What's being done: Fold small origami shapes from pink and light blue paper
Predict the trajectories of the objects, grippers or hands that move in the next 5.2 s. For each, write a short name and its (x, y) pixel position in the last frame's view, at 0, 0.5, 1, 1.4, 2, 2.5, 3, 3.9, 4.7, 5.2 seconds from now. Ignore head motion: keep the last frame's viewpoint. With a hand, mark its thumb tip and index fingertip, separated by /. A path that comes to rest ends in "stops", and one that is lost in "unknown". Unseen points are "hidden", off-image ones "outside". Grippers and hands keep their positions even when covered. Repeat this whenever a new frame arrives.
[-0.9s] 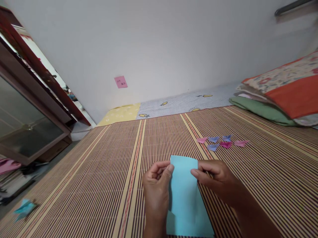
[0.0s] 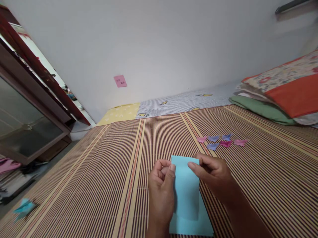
light blue folded paper sheet: (186, 188) (188, 188) (195, 192) (184, 184) (184, 186) (182, 184) (178, 180) (189, 191) (183, 159) (172, 166)
left hand: (175, 163)/(172, 169) (177, 163)/(175, 171) (188, 170)/(187, 178) (179, 164)/(178, 173) (177, 166)/(176, 175) (176, 165)/(175, 173) (171, 163)/(170, 169) (187, 173)/(186, 187) (207, 179)/(195, 172) (186, 170)/(186, 185)
right hand: (188, 162)/(205, 174) (189, 160)/(195, 171) (186, 164)/(190, 172) (189, 158)/(191, 163) (188, 163)/(201, 174) (192, 158)/(197, 171) (185, 175)/(198, 179) (185, 172)/(188, 175) (202, 148)/(201, 156) (188, 154)/(188, 164)

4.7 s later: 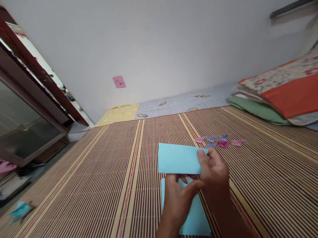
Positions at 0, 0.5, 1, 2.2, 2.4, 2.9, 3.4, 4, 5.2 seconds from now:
light blue folded paper sheet: (181, 159) (170, 166) (174, 163) (173, 161) (171, 161) (182, 151) (165, 156) (170, 170) (168, 167)
left hand: (204, 179)/(192, 173) (184, 170)/(184, 185) (170, 166)/(174, 189) (157, 158)/(166, 156) (153, 158)/(159, 158) (153, 159)/(155, 152) (160, 158)/(164, 162) (162, 162)/(164, 171) (157, 160)/(168, 153)
right hand: (199, 149)/(198, 157) (186, 155)/(186, 164) (191, 152)/(191, 160) (191, 154)/(190, 158) (188, 154)/(189, 159) (201, 147)/(199, 150) (182, 155)/(183, 163) (183, 168)/(171, 160) (177, 165)/(183, 176)

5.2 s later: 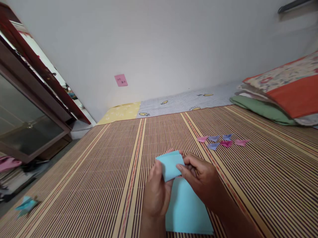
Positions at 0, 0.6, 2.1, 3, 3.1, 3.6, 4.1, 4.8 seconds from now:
light blue folded paper sheet: (170, 165) (172, 165) (173, 166) (173, 165) (173, 166) (172, 166) (178, 165) (192, 168)
left hand: (159, 158)/(170, 151) (168, 159)/(174, 156) (169, 159)/(177, 156) (165, 158)/(173, 149) (165, 158)/(174, 151) (163, 159)/(172, 152) (171, 159)/(178, 162) (193, 168)/(194, 174)
right hand: (179, 164)/(185, 174) (180, 163)/(184, 173) (180, 162)/(185, 172) (181, 160)/(189, 173) (180, 159)/(189, 171) (180, 161)/(186, 171) (183, 159)/(190, 169) (192, 152)/(197, 160)

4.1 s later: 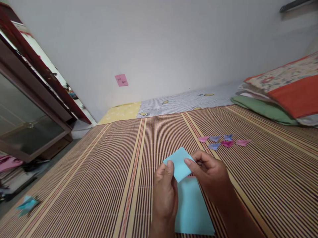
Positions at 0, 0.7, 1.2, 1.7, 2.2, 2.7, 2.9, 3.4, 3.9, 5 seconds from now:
light blue folded paper sheet: (179, 165) (193, 168) (185, 166) (179, 164) (168, 161) (171, 161) (169, 160) (173, 160) (172, 161) (183, 175)
left hand: (172, 159)/(179, 162) (194, 168)/(195, 174) (185, 165)/(187, 164) (180, 162)/(181, 159) (168, 157)/(167, 159) (171, 158)/(172, 160) (168, 157)/(170, 160) (173, 159)/(176, 158) (171, 159)/(173, 158) (185, 174)/(187, 174)
right hand: (185, 159)/(191, 169) (194, 152)/(198, 160) (188, 155)/(193, 165) (187, 156)/(192, 169) (180, 168)/(178, 165) (181, 161)/(179, 168) (180, 161)/(178, 170) (179, 159)/(183, 168) (182, 160)/(189, 172) (185, 172)/(193, 181)

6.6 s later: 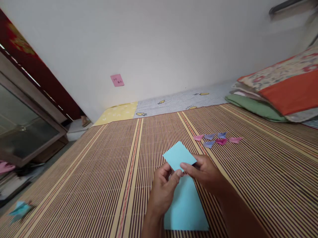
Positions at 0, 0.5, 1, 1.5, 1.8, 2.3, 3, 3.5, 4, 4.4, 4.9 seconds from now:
light blue folded paper sheet: (179, 157) (177, 157) (179, 155) (178, 155) (175, 157) (173, 162) (176, 165) (172, 154) (174, 153) (171, 155) (166, 159)
left hand: (184, 169)/(187, 168) (181, 169)/(184, 165) (179, 166)/(179, 175) (176, 166)/(172, 175) (167, 162)/(166, 166) (162, 160)/(163, 166) (165, 160)/(166, 168) (177, 164)/(176, 170) (161, 158)/(170, 167) (168, 159)/(173, 160) (167, 159)/(168, 170)
right hand: (180, 163)/(181, 169) (184, 158)/(184, 163) (182, 157)/(184, 163) (183, 156)/(187, 163) (182, 159)/(187, 168) (179, 163)/(186, 172) (179, 159)/(184, 167) (178, 159)/(180, 164) (187, 152)/(189, 159) (185, 152)/(186, 159) (185, 153)/(183, 142)

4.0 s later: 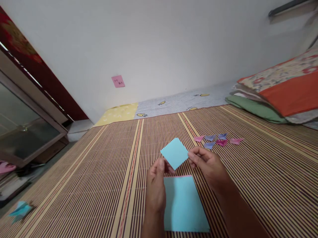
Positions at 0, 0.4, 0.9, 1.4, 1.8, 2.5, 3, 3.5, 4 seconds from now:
light blue folded paper sheet: (175, 153) (173, 155) (167, 159) (164, 158) (163, 155) (165, 154) (164, 153) (170, 154) (171, 154)
left hand: (163, 158)/(171, 167) (169, 160)/(174, 161) (168, 160)/(169, 170) (164, 158)/(165, 164) (162, 158)/(162, 156) (164, 160)/(161, 161) (166, 158)/(163, 153) (173, 161)/(171, 155) (175, 162)/(171, 156)
right hand: (188, 152)/(190, 160) (186, 153)/(187, 159) (186, 154)/(184, 143) (185, 164)/(172, 166) (179, 166)/(172, 169) (172, 169)/(169, 170) (177, 161)/(176, 166) (181, 157)/(181, 163) (182, 157)/(183, 163)

